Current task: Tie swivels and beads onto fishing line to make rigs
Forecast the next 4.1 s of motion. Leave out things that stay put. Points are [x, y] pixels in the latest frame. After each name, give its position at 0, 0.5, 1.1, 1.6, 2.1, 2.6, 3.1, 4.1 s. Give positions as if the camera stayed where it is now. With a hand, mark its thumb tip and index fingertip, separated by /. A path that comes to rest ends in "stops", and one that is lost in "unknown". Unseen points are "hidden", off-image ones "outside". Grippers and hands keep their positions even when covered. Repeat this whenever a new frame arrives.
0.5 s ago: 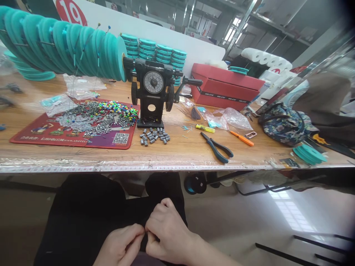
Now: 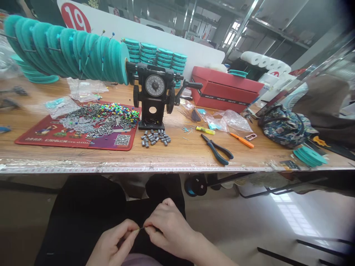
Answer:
right hand: [150, 228]/[148, 232] [150, 227]/[146, 225] [151, 228]/[151, 233] [152, 223]/[149, 225] [149, 224]/[148, 228] [156, 218]/[153, 222] [158, 221]/[153, 225] [156, 223]/[153, 227]

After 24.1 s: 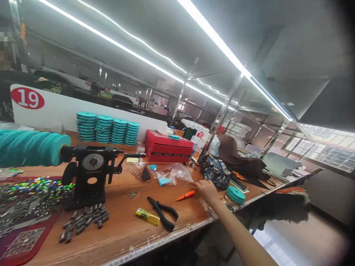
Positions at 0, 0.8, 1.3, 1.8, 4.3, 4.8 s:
fishing line rig with beads: hidden outside [143, 265] [156, 242] hidden outside
right hand: [198, 183]/[196, 185] outside [149, 265]/outside [161, 244]/[162, 263] unknown

